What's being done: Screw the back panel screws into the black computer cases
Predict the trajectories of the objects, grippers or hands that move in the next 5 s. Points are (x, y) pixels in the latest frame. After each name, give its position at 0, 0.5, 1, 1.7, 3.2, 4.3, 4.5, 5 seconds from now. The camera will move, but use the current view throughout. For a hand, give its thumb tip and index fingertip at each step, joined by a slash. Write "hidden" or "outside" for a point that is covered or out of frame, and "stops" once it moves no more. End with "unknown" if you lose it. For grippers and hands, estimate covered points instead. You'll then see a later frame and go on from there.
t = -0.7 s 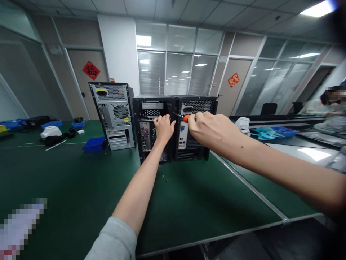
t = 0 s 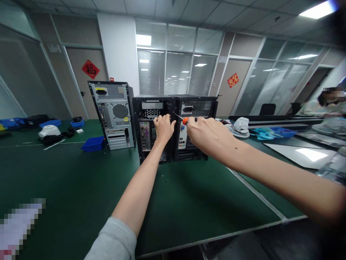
orange and black screwdriver: (185, 121) (185, 122) (186, 122) (188, 122) (184, 114) stops
right hand: (197, 128)/(192, 130) (194, 126)/(193, 129) (195, 124)/(194, 127) (197, 122)/(196, 129) (197, 121)/(193, 119) (194, 121)/(189, 127) (193, 121)/(190, 127) (197, 121)/(192, 127)

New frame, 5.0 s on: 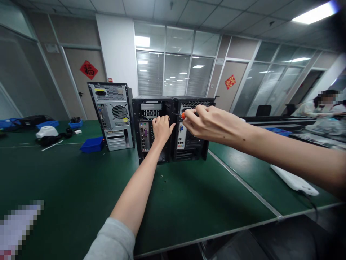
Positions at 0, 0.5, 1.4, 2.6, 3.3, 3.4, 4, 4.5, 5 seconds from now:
right hand: (195, 122)/(190, 128) (197, 122)/(191, 125) (196, 120)/(192, 124) (194, 123)/(193, 127) (193, 122)/(193, 125) (193, 123)/(193, 126) (193, 122)/(190, 118) (193, 119)/(182, 118) (191, 117)/(191, 117)

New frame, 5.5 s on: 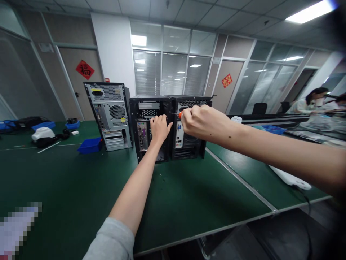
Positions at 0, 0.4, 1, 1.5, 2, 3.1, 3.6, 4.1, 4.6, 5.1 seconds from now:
right hand: (190, 120)/(192, 124) (189, 121)/(190, 126) (187, 122)/(189, 126) (192, 121)/(191, 127) (192, 122)/(191, 126) (190, 123)/(188, 127) stops

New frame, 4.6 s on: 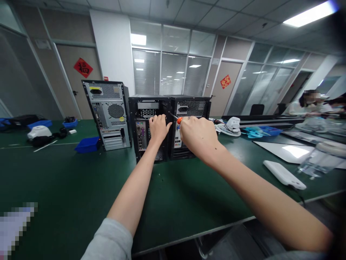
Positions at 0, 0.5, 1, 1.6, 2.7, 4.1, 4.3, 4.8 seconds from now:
orange and black screwdriver: (179, 121) (180, 120) (193, 125) (195, 168) (190, 191) (182, 174) stops
left hand: (169, 122)/(166, 118) (170, 122)/(166, 118) (171, 123)/(165, 118) (167, 129)/(165, 117) (151, 178)/(151, 179) (148, 165)/(149, 165) stops
right hand: (189, 126)/(186, 129) (190, 126)/(188, 129) (200, 134)/(203, 133) (202, 174)/(199, 166) (196, 198)/(192, 189) (193, 180)/(187, 172) (192, 181)/(186, 172) (190, 182)/(185, 174)

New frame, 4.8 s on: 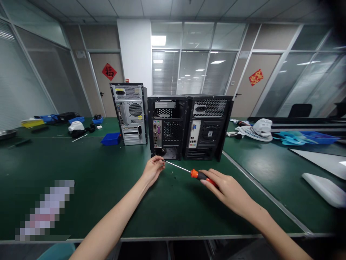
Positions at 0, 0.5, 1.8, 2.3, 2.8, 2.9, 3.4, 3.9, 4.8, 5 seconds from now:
orange and black screwdriver: (195, 174) (191, 168) (195, 174) (196, 173) (195, 174) (195, 174) (194, 173) (191, 171) stops
small screw: (164, 160) (164, 161) (181, 159) (183, 155) (183, 157) (182, 157) (183, 157) hidden hidden hidden
left hand: (163, 161)/(162, 160) (163, 159)/(163, 160) (170, 167)/(169, 165) (176, 159)/(175, 155) (181, 158)/(178, 154) stops
right hand: (204, 181)/(199, 173) (209, 173)/(196, 168) (196, 177)/(197, 181) (197, 176)/(199, 183) (196, 177)/(199, 184) (196, 177)/(199, 184) (194, 175)/(197, 183) (190, 172)/(194, 180) (188, 168)/(192, 177) (188, 168)/(192, 177)

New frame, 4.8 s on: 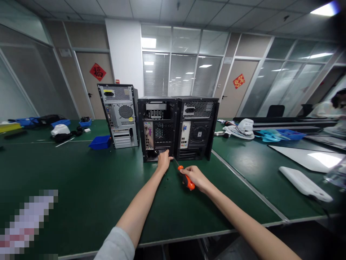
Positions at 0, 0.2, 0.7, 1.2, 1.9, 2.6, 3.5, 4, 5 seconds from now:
right hand: (179, 169)/(184, 178) (180, 169)/(184, 177) (180, 171)/(184, 178) (180, 172)/(184, 179) (182, 178)/(183, 179) (183, 178)/(185, 179) (184, 177)/(185, 178) (181, 171)/(183, 176) (180, 167)/(177, 172)

